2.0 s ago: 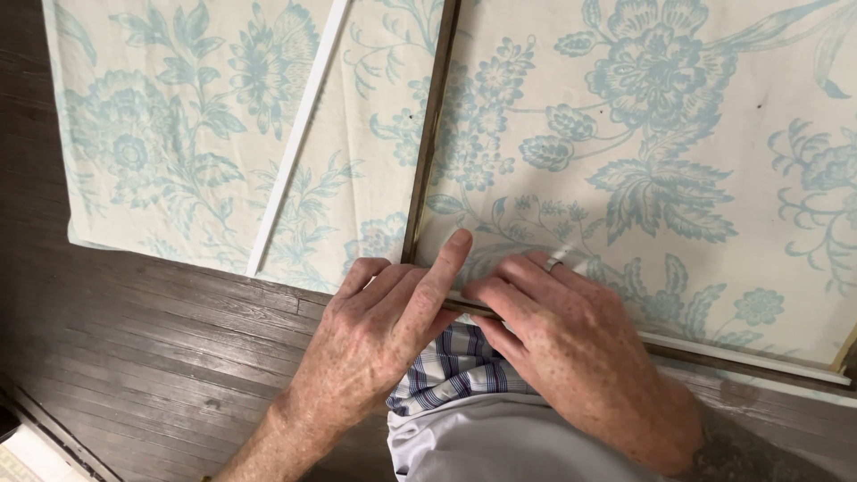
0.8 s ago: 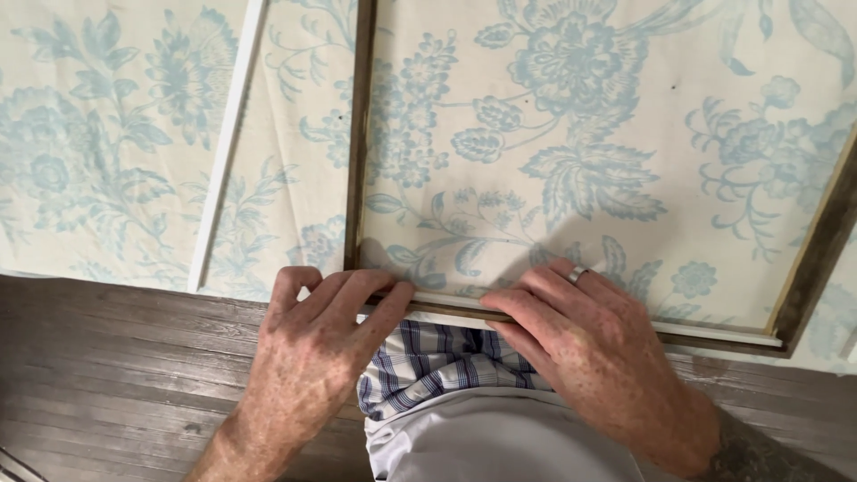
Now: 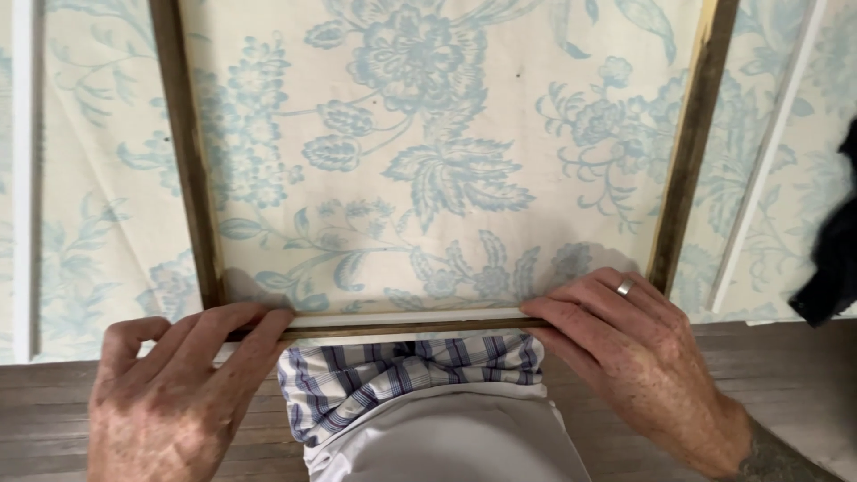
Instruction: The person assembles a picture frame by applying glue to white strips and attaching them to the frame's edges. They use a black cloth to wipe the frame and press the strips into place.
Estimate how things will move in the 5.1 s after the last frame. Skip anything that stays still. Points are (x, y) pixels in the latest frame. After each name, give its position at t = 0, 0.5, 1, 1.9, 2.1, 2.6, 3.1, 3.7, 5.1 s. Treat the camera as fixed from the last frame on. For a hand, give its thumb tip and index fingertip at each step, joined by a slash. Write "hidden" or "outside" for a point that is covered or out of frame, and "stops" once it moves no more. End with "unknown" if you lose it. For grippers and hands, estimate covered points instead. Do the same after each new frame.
long white strip: (439, 316) (436, 315) (437, 317) (445, 321) (445, 317) (443, 318) (440, 319) (364, 318) (397, 328)
left hand: (278, 334)/(284, 312) (281, 332)/(283, 305) (265, 351)/(278, 306) (296, 321)/(278, 310) (297, 320)/(280, 312) (300, 327)/(280, 313) (300, 333)/(284, 311) (274, 324)/(271, 315) (213, 343)/(176, 286)
right hand: (527, 324)/(527, 305) (622, 321)/(616, 298) (635, 323)/(632, 286) (639, 326)/(632, 281) (654, 316)/(637, 269) (619, 327)/(623, 301) (523, 330)/(534, 309) (375, 337)/(381, 318) (292, 340)/(237, 314)

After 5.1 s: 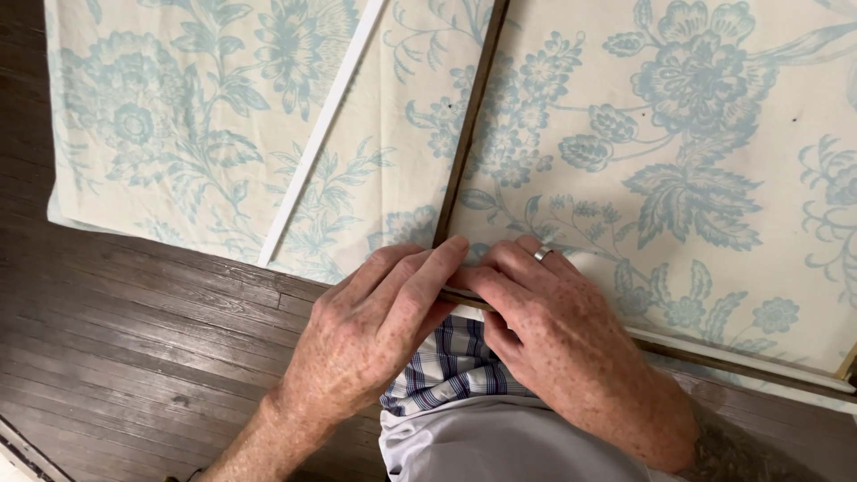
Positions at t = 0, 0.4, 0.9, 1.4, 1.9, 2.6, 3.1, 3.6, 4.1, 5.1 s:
long white strip: (640, 335) (636, 335) (636, 334) (636, 334) (635, 335) (637, 336) (636, 334) (643, 338) (643, 337) (668, 334)
left hand: (455, 299)/(457, 242) (452, 298)/(457, 242) (456, 300)/(457, 242) (456, 300)/(459, 241) (452, 305)/(466, 244) (455, 296)/(489, 249) (454, 290)/(490, 250) (453, 285)/(490, 242) (453, 290)/(492, 247) (468, 290)/(471, 287)
right hand: (488, 316)/(454, 279) (478, 308)/(448, 279) (479, 314)/(450, 280) (475, 312)/(452, 276) (473, 312)/(452, 282) (471, 306)/(479, 282) (470, 312)/(480, 281) (473, 312)/(470, 286) (479, 304)/(473, 288) (506, 319)/(495, 291)

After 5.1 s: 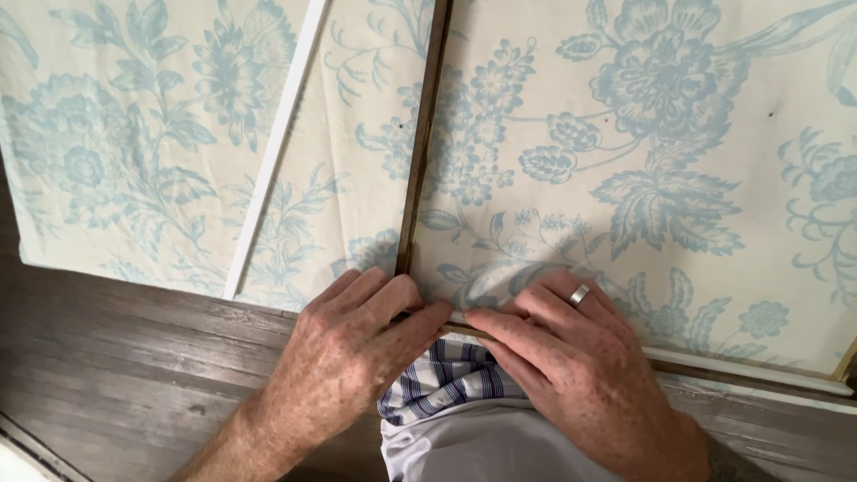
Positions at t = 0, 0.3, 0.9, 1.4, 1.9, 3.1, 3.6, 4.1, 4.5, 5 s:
dark wooden picture frame: (652, 147) (652, 147) (652, 147) (652, 147) (652, 147) (652, 147) (620, 161) (617, 198) (608, 202) (684, 280)
long white strip: (649, 352) (653, 355) (676, 361) (673, 364) (680, 363) (621, 357) (630, 363) outside (693, 267) (689, 270)
left hand: (437, 315)/(441, 311) (442, 322)/(448, 307) (449, 334)/(464, 316) (454, 335)/(468, 319) (470, 333)/(483, 317) (437, 242)/(404, 182) (418, 149)/(399, 151) (342, 424)/(308, 407) (447, 372)/(463, 355) (476, 367)/(481, 365)
right hand: (482, 340)/(469, 312) (482, 340)/(473, 310) (503, 345)/(489, 323) (497, 348)/(492, 325) (501, 346)/(503, 321) outside outside outside outside outside

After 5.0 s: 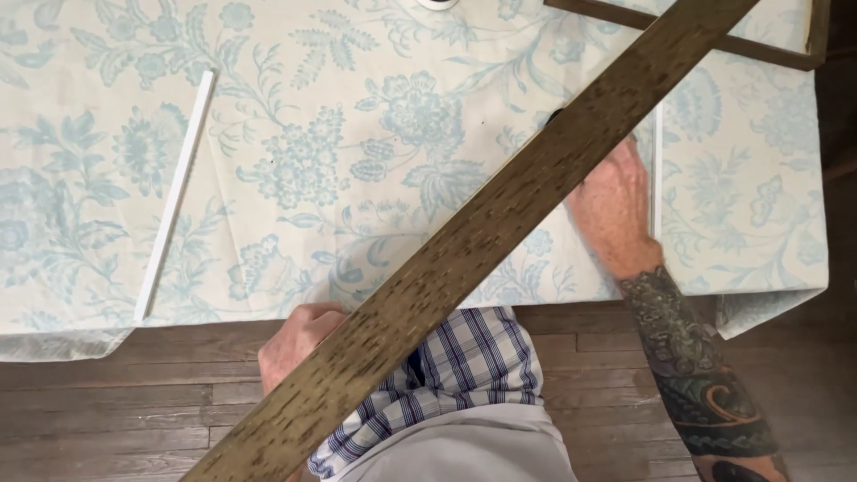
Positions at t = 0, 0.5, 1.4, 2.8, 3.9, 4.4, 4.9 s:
dark wooden picture frame: (482, 234) (512, 242) (508, 243) (506, 226) (508, 217) (506, 213) (495, 230)
black cloth: (554, 116) (551, 129) (462, 218) (470, 208) (447, 227) (420, 246) (432, 236)
long white strip: (462, 213) (459, 215) (446, 232) (457, 223) (466, 208) stops
left hand: (351, 333)/(349, 323) (364, 348)/(343, 333) (357, 338)/(342, 332) (368, 359)/(341, 336) (374, 358)/(338, 333) (356, 350)/(337, 333) (364, 354)/(337, 333)
right hand: (571, 155)/(571, 146) (546, 158)/(548, 134) (480, 241)/(471, 199) (496, 243)/(478, 202) (465, 286)/(422, 249) (452, 304)/(412, 268) (479, 285)/(434, 245)

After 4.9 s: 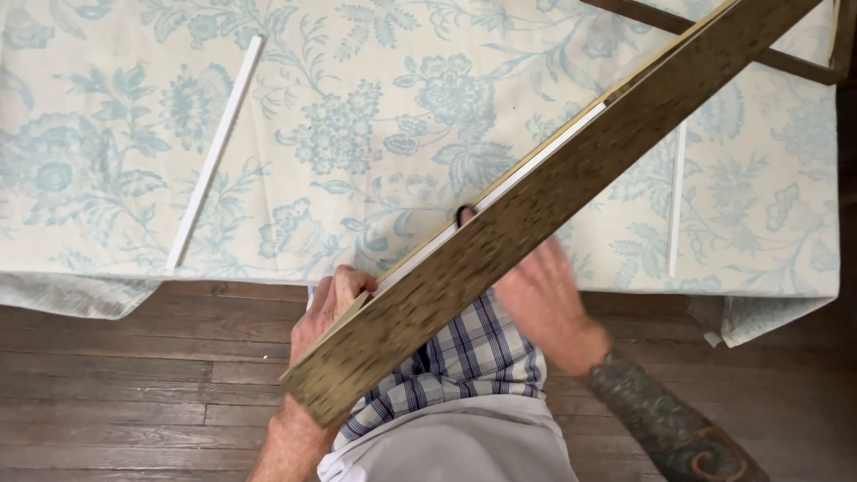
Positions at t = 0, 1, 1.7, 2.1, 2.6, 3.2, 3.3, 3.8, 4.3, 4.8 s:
dark wooden picture frame: (522, 214) (500, 208) (506, 193) (503, 166) (466, 166) (464, 147) (462, 144) (465, 152) (482, 166) (487, 168)
black cloth: (462, 214) (579, 230) (540, 209) (624, 210) (623, 221) (669, 268) (683, 277) (648, 258) (622, 219) (617, 207)
long white strip: (498, 194) hidden hidden hidden (509, 183) (504, 186) (502, 186) (503, 186) (511, 184) (523, 184)
left hand: (388, 322)/(365, 298) (357, 294)/(368, 321) (348, 299)/(365, 271) (393, 287)/(382, 275) (402, 284)/(386, 276) (399, 287)/(379, 273) (399, 287)/(377, 272) (396, 285)/(378, 274) (409, 286)/(391, 281) (429, 289)/(407, 281)
right hand: (504, 266)/(466, 220) (523, 240)/(503, 233) (545, 229)/(527, 208) (630, 191)/(642, 177) (629, 281)/(643, 281) (764, 245)/(752, 232) (776, 247)/(763, 237) (736, 211)/(738, 202) (667, 138)/(671, 127) (634, 119)/(653, 144)

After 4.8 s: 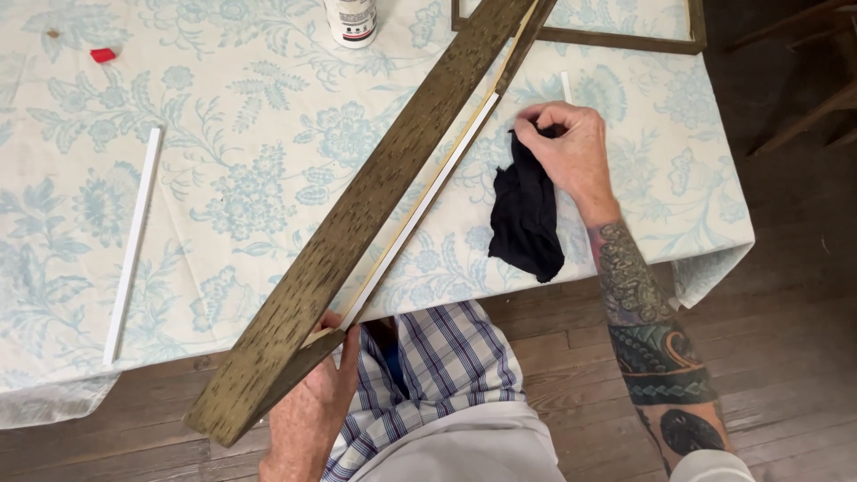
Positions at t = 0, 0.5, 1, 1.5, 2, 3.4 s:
dark wooden picture frame: (388, 201) (387, 203) (404, 213) (403, 216) (418, 218) (439, 232)
black cloth: (525, 208) (524, 204) (524, 193) (518, 190) (513, 188) (512, 203)
left hand: (358, 325)/(334, 323) (360, 326)/(337, 325) (362, 341)/(362, 316) (372, 336)/(354, 318) (375, 336)/(365, 336) (376, 341)/(378, 290)
right hand: (516, 126)/(537, 145) (521, 114)/(512, 126) (509, 108)/(520, 97) (504, 92)/(511, 89) (498, 91)/(500, 93) (502, 93)/(503, 85)

